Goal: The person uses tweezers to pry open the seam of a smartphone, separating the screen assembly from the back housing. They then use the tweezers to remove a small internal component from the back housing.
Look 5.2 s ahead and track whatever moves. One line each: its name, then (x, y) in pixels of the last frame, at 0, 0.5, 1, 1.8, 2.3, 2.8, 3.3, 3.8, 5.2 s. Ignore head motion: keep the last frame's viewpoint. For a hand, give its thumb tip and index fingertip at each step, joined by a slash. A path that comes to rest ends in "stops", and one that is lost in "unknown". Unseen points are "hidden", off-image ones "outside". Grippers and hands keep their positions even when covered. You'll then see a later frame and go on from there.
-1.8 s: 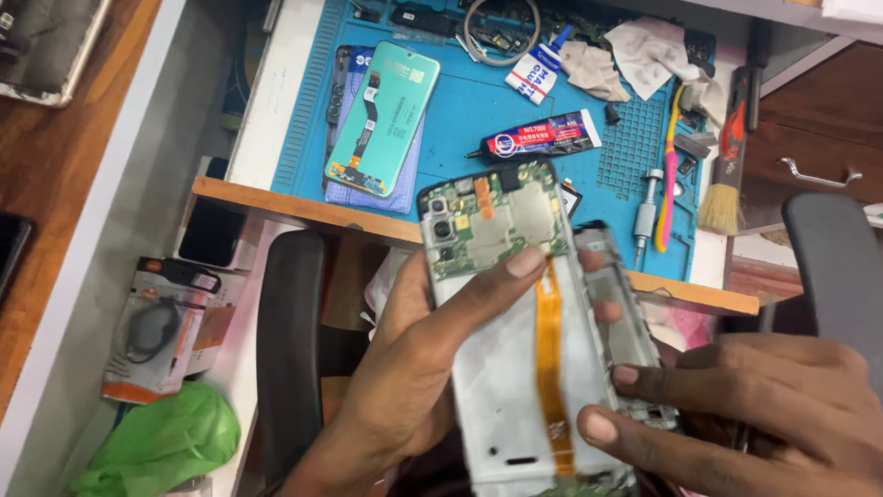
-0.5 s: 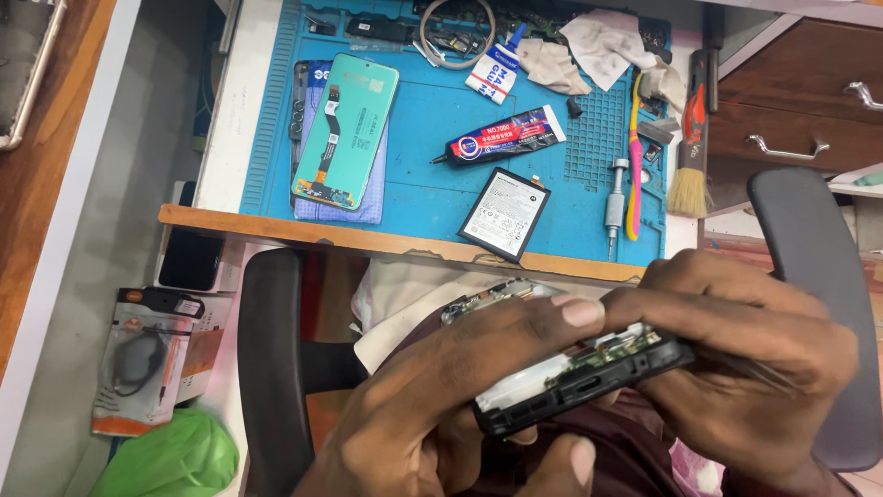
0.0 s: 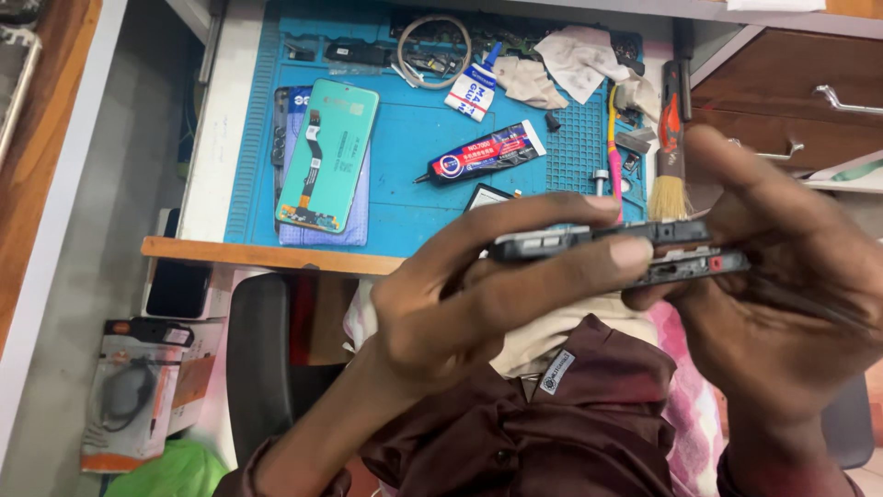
phone chassis with circuit board: (596, 239) (657, 183) (657, 201) (509, 228) (457, 160) (448, 159) (375, 90) (385, 116) (447, 162)
dark bare phone frame: (676, 268) (671, 241) (634, 240) (552, 285) (456, 193) (445, 195) (381, 160) (356, 160) (439, 210)
metal tweezers: hidden hidden hidden hidden (609, 171) (555, 169) (576, 153) (578, 154) (566, 188)
small red rubber component: (716, 264) (726, 241) (693, 230) (594, 258) (495, 176) (486, 183) (404, 102) hidden (490, 206)
left hand: (569, 273)/(614, 254) (615, 234)/(646, 195) (647, 254)/(648, 217) (540, 295)/(526, 264) (462, 201)/(454, 174) (452, 206)/(446, 178) (372, 142)/(364, 112) (294, 115)/(309, 102) (456, 222)/(447, 196)
right hand: (652, 245)/(708, 144) (692, 229)/(767, 138) (661, 243)/(711, 157) (803, 284)/(782, 230) (569, 176)/(572, 152) (518, 179)/(527, 155) (537, 158)/(548, 137) (531, 151)/(532, 127) (528, 203)/(536, 178)

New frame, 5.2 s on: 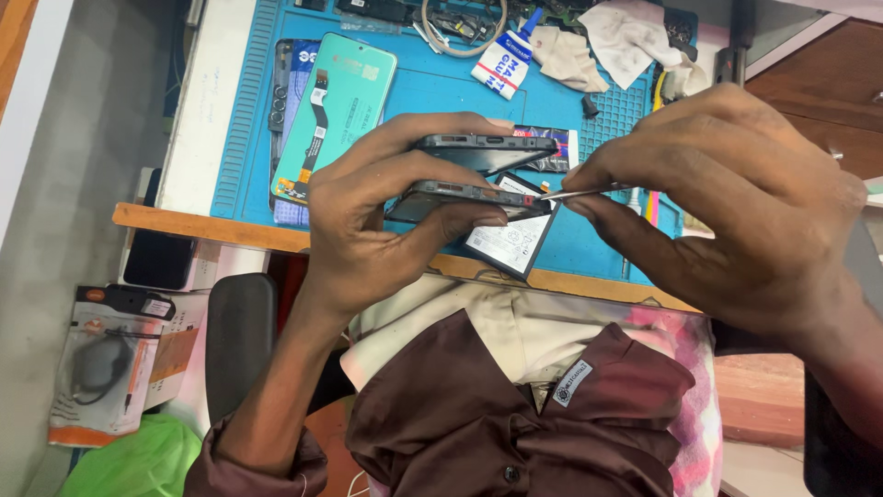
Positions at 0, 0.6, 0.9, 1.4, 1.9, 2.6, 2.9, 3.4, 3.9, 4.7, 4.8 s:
phone chassis with circuit board: (486, 149) (498, 164) (497, 167) (497, 167) (497, 169) (496, 173) (496, 179) (499, 181) (502, 181) (497, 190) (497, 190)
dark bare phone frame: (472, 200) (481, 209) (480, 209) (481, 211) (480, 213) (484, 226) stops
metal tweezers: (621, 188) (622, 198) (621, 193) (620, 192) (617, 197) (628, 181) (623, 184) (615, 195) (628, 199) (672, 181) (672, 179)
small red rubber component: (528, 200) (535, 211) (534, 209) (535, 212) (535, 217) (532, 237) (534, 246) (536, 246) (536, 242) stops
left hand: (489, 215)/(483, 187) (496, 223)/(496, 194) (497, 221)/(497, 192) (497, 224)/(496, 198) (495, 223)/(497, 201) (485, 232)/(493, 215) (485, 238)/(493, 222) (490, 242)/(495, 223) stops
right hand: (573, 200)/(588, 174) (582, 201)/(588, 177) (578, 202)/(587, 176) (574, 207)/(585, 174) (574, 214)/(583, 178) (586, 205)/(578, 198) (585, 197)/(577, 204) (596, 192)/(582, 200) (600, 202)/(578, 213) (614, 203)/(580, 212) (617, 217)/(584, 214)

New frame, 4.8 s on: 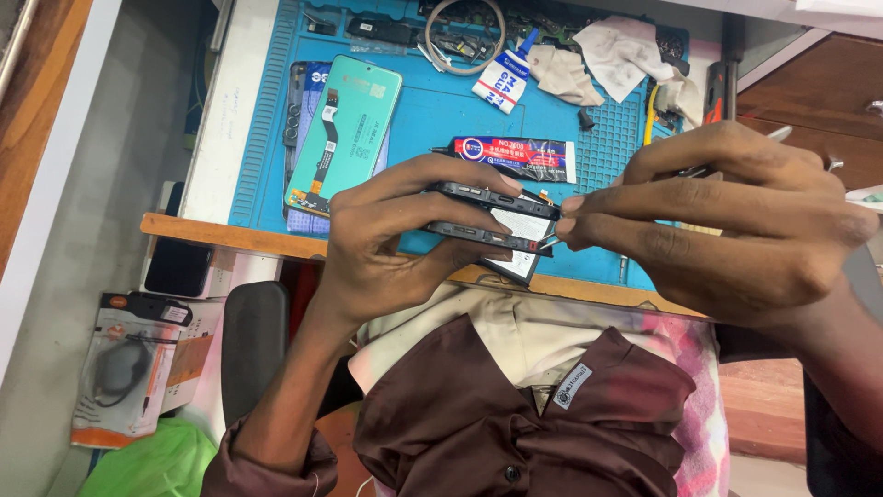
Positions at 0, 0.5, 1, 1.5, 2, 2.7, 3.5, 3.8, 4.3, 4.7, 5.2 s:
metal tweezers: (660, 186) (654, 176) (639, 212) (644, 206) (645, 206) (655, 201) (645, 225) (645, 232) (643, 218) (643, 222) (639, 212)
small red rubber component: (533, 244) (547, 258) (540, 250) (539, 253) (539, 253) (539, 253) (536, 248) (536, 250) (536, 252) stops
left hand: (494, 249)/(499, 227) (508, 261)/(507, 237) (499, 255)/(504, 231) (498, 256)/(503, 235) (497, 256)/(502, 236) (499, 256)/(504, 236) (499, 253)/(503, 232) (498, 256)/(503, 232) (496, 256)/(500, 236) (503, 262)/(505, 235) (506, 264)/(505, 240)
right hand: (610, 223)/(578, 220) (601, 221)/(579, 217) (616, 219)/(585, 209) (597, 226)/(585, 214) (620, 225)/(586, 214) (616, 224)/(582, 217) (591, 245)/(582, 223) (604, 244)/(579, 224) (599, 243)/(588, 216) (601, 252)/(591, 216) (607, 255)/(585, 220)

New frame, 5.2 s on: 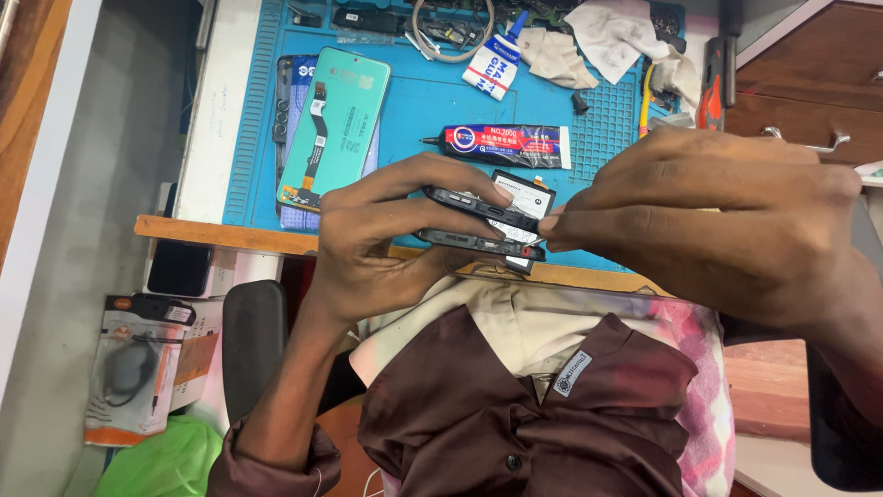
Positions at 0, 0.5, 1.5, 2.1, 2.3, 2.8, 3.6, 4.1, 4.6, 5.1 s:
phone chassis with circuit board: (483, 208) (487, 215) (486, 235) (488, 236) (488, 236) (486, 234) (492, 229) (493, 227) (497, 231) (509, 227)
dark bare phone frame: (480, 244) (486, 255) (495, 281) (495, 281) (496, 281) (493, 277) (490, 264) (491, 261) (496, 263) (509, 260)
metal tweezers: (621, 202) (632, 190) (605, 174) (610, 178) (620, 180) (623, 183) (632, 221) (628, 260) (633, 275) (642, 281)
small red rubber component: (526, 251) (534, 264) (539, 294) (538, 293) (540, 291) (537, 287) (535, 274) (536, 268) (542, 271) (557, 258)
left hand: (493, 258)/(489, 234) (488, 265)/(495, 244) (499, 295)/(501, 270) (502, 294)/(507, 272) (501, 293)/(506, 268) (499, 290)/(500, 264) (496, 276)/(500, 250) (490, 270)/(498, 250) (496, 274)/(501, 251) (510, 271)/(519, 248)
right hand: (590, 247)/(566, 211) (580, 244)/(561, 221) (564, 280)/(538, 254) (572, 261)/(552, 248) (559, 250)/(554, 232) (566, 263)/(552, 248) (573, 255)/(575, 233) (597, 277)/(579, 242) (593, 285)/(582, 263) (611, 284)/(601, 267)

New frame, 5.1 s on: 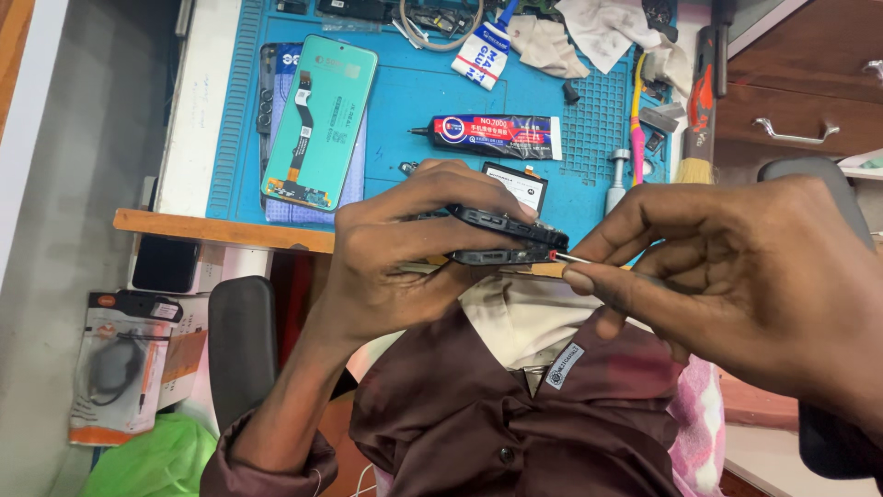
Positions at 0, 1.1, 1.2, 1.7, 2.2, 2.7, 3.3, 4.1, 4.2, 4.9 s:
dark bare phone frame: (505, 257) (491, 242) (493, 245) (501, 255) (510, 264) (508, 254) (507, 254) (507, 256) (507, 257) (500, 253)
metal tweezers: (637, 277) (624, 261) (624, 264) (626, 272) (634, 281) (629, 274) (631, 271) (635, 262) (636, 259) (643, 231)
small red rubber component: (553, 255) (541, 240) (543, 242) (549, 253) (555, 264) (553, 247) (553, 249) (554, 250) (556, 250) (548, 248)
left hand: (506, 269)/(515, 246) (501, 254)/(502, 225) (502, 257)/(503, 229) (502, 265)/(508, 241) (500, 270)/(514, 251) (511, 266)/(522, 239) (510, 269)/(517, 241) (506, 267)/(512, 243) stops
right hand: (607, 280)/(597, 263) (586, 268)/(582, 248) (586, 271)/(582, 248) (602, 287)/(593, 260) (592, 285)/(588, 273) (587, 269)/(584, 268) (600, 277)/(596, 276) (589, 275)/(593, 275) (593, 282)/(585, 262) (594, 259)/(578, 220)

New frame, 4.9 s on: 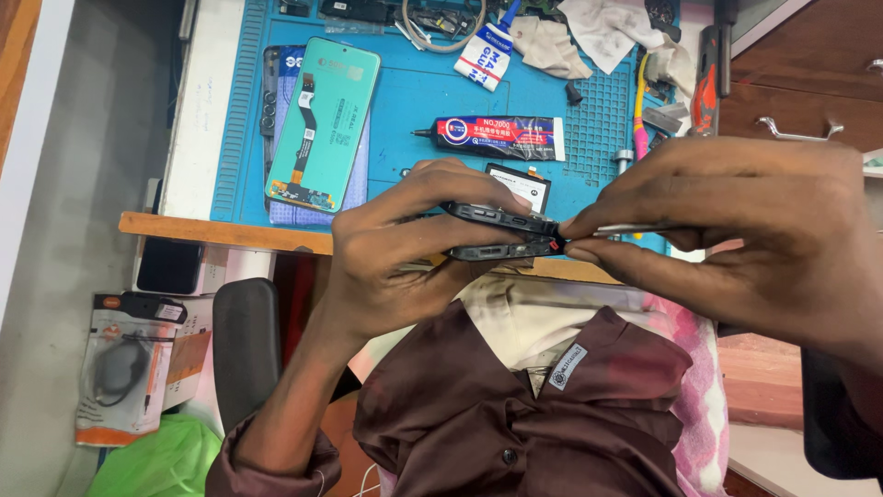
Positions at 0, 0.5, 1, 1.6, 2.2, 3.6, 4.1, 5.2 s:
phone chassis with circuit board: (501, 218) (504, 223) (503, 218) (501, 213) (503, 213) (505, 200) (508, 200) (511, 208)
metal tweezers: (648, 228) (633, 260) (619, 247) (635, 218) (624, 246) (652, 194) stops
small red rubber component: (553, 244) hidden hidden (558, 239) hidden hidden hidden (561, 213)
right hand: (599, 255)/(583, 217) (594, 275)/(577, 232) (578, 252)/(578, 214) (596, 237)/(583, 210) (593, 249)/(580, 208) (577, 204)/(587, 178) (579, 198)/(592, 173) (581, 216)/(576, 185)

